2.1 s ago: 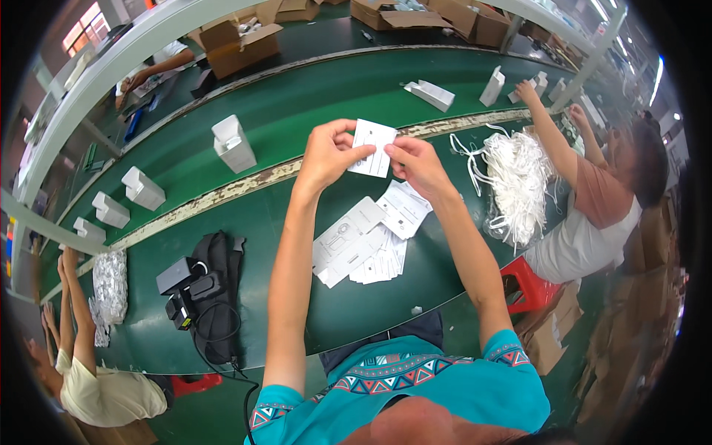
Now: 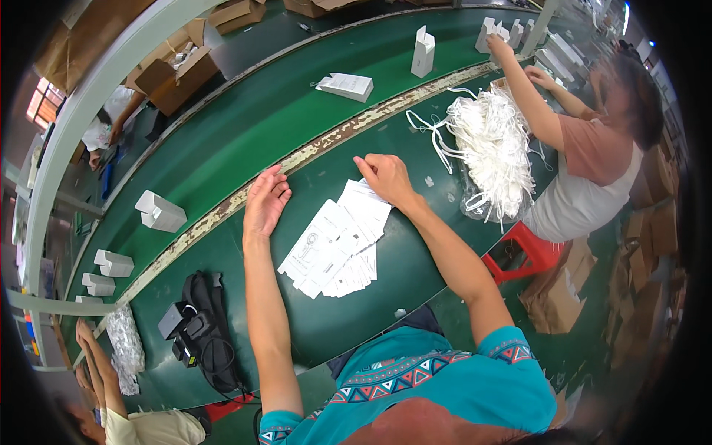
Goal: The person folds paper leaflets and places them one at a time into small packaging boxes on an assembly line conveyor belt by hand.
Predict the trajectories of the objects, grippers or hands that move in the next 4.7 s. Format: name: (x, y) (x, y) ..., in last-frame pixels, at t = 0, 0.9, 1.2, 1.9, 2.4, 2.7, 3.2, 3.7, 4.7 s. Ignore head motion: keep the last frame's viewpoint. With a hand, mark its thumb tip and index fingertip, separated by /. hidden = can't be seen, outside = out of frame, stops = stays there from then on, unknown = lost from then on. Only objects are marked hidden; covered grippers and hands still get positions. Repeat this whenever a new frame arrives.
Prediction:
white printed paper leaflet: (368, 201) (368, 209) (369, 208) (356, 167) (351, 167) (349, 163) (355, 168) (364, 153) (289, 137)
small white packaging box: (347, 87) (347, 87) (347, 87) (347, 87) (347, 87) (347, 87) (347, 87) (285, 120) (282, 138)
left hand: (269, 177)/(279, 167) (271, 175)/(279, 166) (270, 176)/(279, 167) (311, 167)/(318, 158) (337, 158)/(342, 154) (340, 159)/(341, 155) (343, 163)/(346, 160) (279, 119)/(254, 121) (297, 152)/(284, 134)
right hand: (359, 161)/(374, 174) (353, 194)/(365, 189) (355, 187)/(365, 187) (366, 158)/(364, 152) (370, 163)/(354, 156) (371, 150)/(359, 145) (361, 158)/(355, 156) (377, 144)/(372, 141) (310, 132)/(300, 127)

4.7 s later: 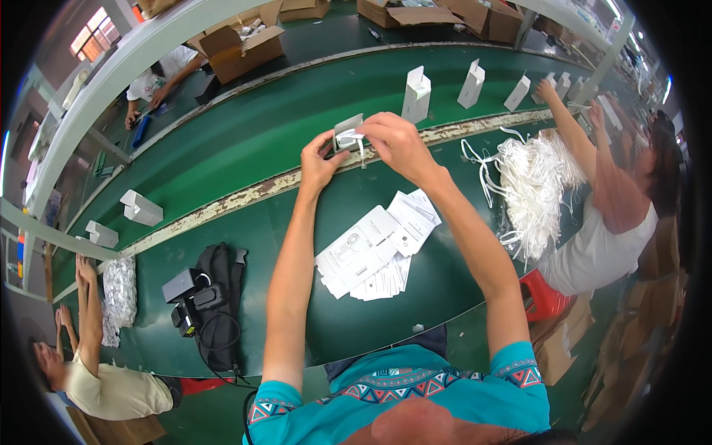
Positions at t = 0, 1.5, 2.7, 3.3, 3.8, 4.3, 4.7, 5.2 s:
small white packaging box: (347, 137) (283, 126) (225, 158) stops
white printed paper leaflet: (416, 214) (412, 212) (411, 186) (409, 178) (406, 172) (412, 165) (324, 108) (312, 120)
left hand: (348, 153)/(339, 131) (297, 139)/(276, 131) (397, 192)/(391, 186) (394, 172)/(398, 175) (393, 169)/(393, 166) (383, 159)/(381, 147) (327, 135)/(319, 118) (319, 134)/(317, 125)
right hand: (373, 138)/(365, 130) (407, 199)/(413, 194) (414, 179)/(413, 176) (418, 176)/(409, 170) (418, 170)/(411, 164) (421, 162)/(416, 157) (349, 103)/(341, 97) (334, 120)/(323, 118)

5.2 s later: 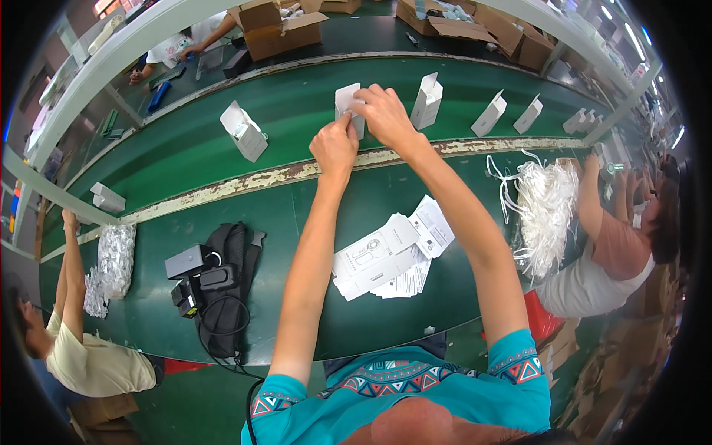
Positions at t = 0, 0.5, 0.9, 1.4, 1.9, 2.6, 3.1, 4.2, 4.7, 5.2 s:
white printed paper leaflet: (431, 227) (428, 224) (429, 223) (424, 220) (438, 183) (437, 180) (433, 179) (348, 100) hidden hidden
left hand: (351, 123)/(350, 114) (406, 128)/(405, 123) (412, 227)/(399, 210) (410, 212)/(401, 205) (431, 183)/(424, 183) (429, 171)/(430, 166) (428, 171)/(428, 167) (344, 125)/(346, 117) (333, 124)/(333, 122) (327, 119)/(322, 105)
right hand: (369, 112)/(359, 108) (427, 223)/(442, 210) (425, 220)/(435, 211) (425, 215)/(433, 207) (444, 181)/(440, 185) (451, 180)/(442, 169) (446, 174)/(442, 170) (361, 100)/(355, 95) (341, 118)/(336, 114) (425, 196)/(437, 193)

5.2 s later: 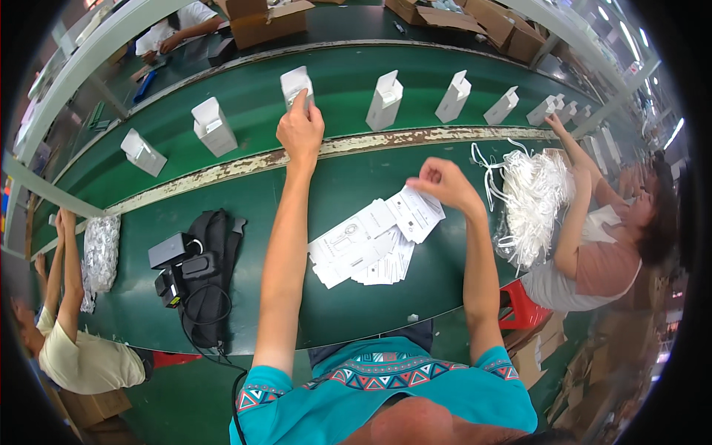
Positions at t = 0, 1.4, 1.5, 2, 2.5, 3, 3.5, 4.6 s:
white printed paper leaflet: (414, 214) (428, 155) (424, 151) (349, 93) (337, 100) hidden hidden hidden
white printed paper leaflet: hidden (416, 211) (416, 211) (416, 211) (416, 211) (416, 211) (414, 212) (427, 158)
left hand: (313, 105)/(308, 92) (417, 148)/(417, 144) (414, 142)/(412, 135) (352, 118)/(346, 108) (338, 113)/(337, 112) (353, 100)/(350, 96) (362, 109)/(360, 107) (420, 152)/(419, 150)
right hand: (410, 182)/(423, 179) (442, 155)/(438, 147) (434, 150)/(431, 144) (359, 94)/(351, 89) (351, 108)/(344, 103) (421, 354)/(401, 354) (422, 188)/(435, 192) (443, 163)/(438, 155)

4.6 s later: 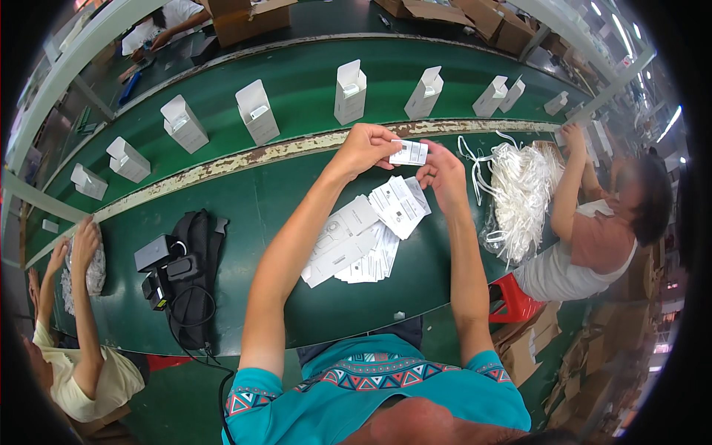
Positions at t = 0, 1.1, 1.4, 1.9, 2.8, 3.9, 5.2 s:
white printed paper leaflet: (408, 152) (332, 92) hidden hidden hidden hidden hidden
white printed paper leaflet: (397, 207) (397, 207) (397, 207) (397, 207) (419, 157) (410, 134) hidden
white printed paper leaflet: hidden hidden hidden hidden (401, 208) (401, 208) (412, 198)
left hand: (401, 146)/(399, 145) (331, 112)/(330, 107) (327, 111)/(325, 108) (314, 105)/(310, 94) (408, 161)/(407, 160) (366, 124)/(357, 99) (357, 106)/(355, 102)
right hand: (424, 157)/(419, 148) (343, 90)/(337, 87) (332, 99)/(329, 97) (385, 148)/(392, 149) (426, 158)/(419, 152) (426, 137)/(423, 129) (408, 186)/(415, 190)

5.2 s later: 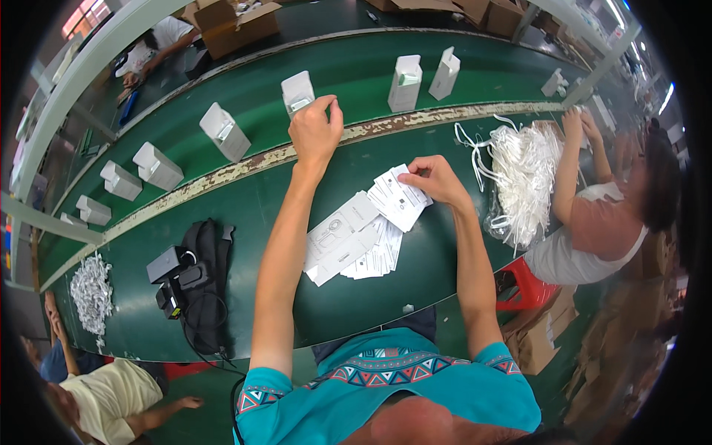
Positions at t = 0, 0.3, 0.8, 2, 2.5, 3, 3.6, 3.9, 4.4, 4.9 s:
white printed paper leaflet: (400, 194) (418, 158) (415, 153) (377, 78) hidden hidden hidden hidden hidden hidden
white printed paper leaflet: hidden (400, 200) (400, 200) (400, 200) (400, 200) (405, 184) (414, 173) (420, 153) (415, 154) (415, 148)
left hand: (336, 103)/(334, 99) (394, 132)/(386, 129) (397, 142)/(400, 143) (368, 108)/(371, 98) (354, 123)/(354, 97) (371, 112)/(369, 105) (383, 124)/(380, 121) (404, 142)/(398, 140) stops
right hand: (400, 179)/(408, 182) (421, 151)/(416, 151) (419, 154)/(411, 145) (379, 79)/(375, 76) (395, 129)/(398, 125) (404, 183)/(409, 180) (414, 168)/(419, 175) (422, 149)/(421, 157) (426, 150)/(414, 141) (419, 148)/(414, 149)

